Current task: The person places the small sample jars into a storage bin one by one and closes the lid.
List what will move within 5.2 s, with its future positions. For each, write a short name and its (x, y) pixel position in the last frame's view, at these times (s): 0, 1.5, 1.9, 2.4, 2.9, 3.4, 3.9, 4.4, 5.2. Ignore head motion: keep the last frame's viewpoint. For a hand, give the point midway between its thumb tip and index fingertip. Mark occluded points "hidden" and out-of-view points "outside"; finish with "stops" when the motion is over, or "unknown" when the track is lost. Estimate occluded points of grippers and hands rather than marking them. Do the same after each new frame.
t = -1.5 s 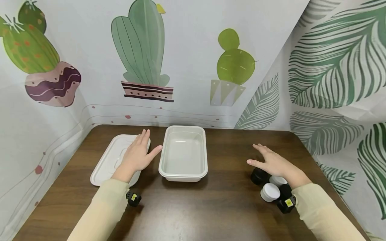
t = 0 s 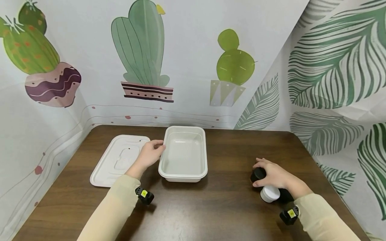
small black jar: (259, 176) (251, 157) (248, 153) (242, 149) (235, 144) (229, 143) (224, 142) (216, 140) (203, 140)
right hand: (254, 177) (248, 155) (244, 151) (239, 146) (231, 143) (225, 141) (220, 140) (212, 138) (200, 137)

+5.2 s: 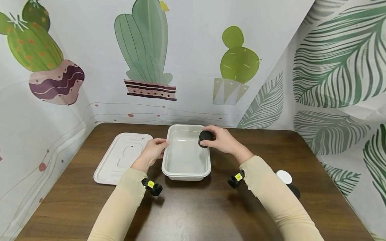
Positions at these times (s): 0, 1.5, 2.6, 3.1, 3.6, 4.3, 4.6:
small black jar: (206, 139) (185, 143) (180, 142) stops
right hand: (202, 136) (181, 141) (177, 140) (177, 141) (178, 144) stops

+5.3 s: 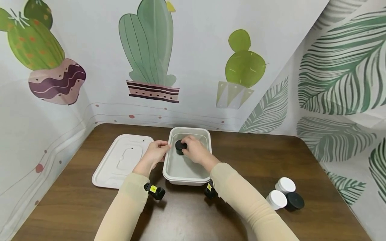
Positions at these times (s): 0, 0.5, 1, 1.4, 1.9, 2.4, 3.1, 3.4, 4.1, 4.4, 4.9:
right hand: (182, 146) (181, 144) (189, 143) (194, 143) (204, 146) (211, 148) (221, 150) (225, 152) (232, 154) (235, 154) (241, 156)

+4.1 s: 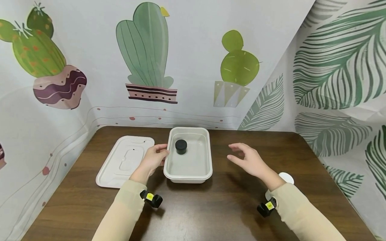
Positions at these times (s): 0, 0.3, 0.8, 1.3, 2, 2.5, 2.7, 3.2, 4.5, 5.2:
right hand: (229, 152) (233, 152) (238, 154) (245, 155) (255, 158) (261, 160) (264, 160) (274, 162) (279, 172) (277, 174)

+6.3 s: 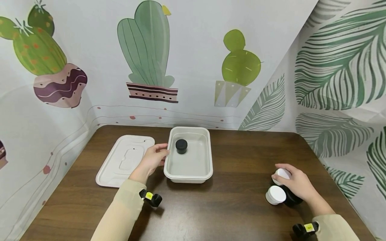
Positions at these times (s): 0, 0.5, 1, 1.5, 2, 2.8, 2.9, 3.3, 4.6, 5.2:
small white jar: (281, 176) (276, 172) (270, 165) (264, 160) (259, 157) (251, 153) (249, 153) (245, 152) (229, 150) (221, 148)
right hand: (276, 171) (271, 166) (265, 161) (258, 157) (253, 153) (245, 150) (243, 150) (239, 148) (224, 147) (215, 145)

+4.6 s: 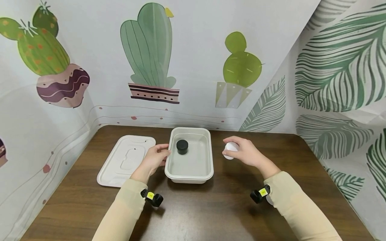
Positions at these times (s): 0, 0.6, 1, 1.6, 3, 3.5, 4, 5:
small white jar: (230, 150) (222, 148) (217, 148) (213, 150) (210, 145) (207, 144) (203, 143) (198, 142)
right hand: (225, 148) (216, 146) (210, 146) (208, 147) (207, 144) (203, 142) (201, 141) (195, 140)

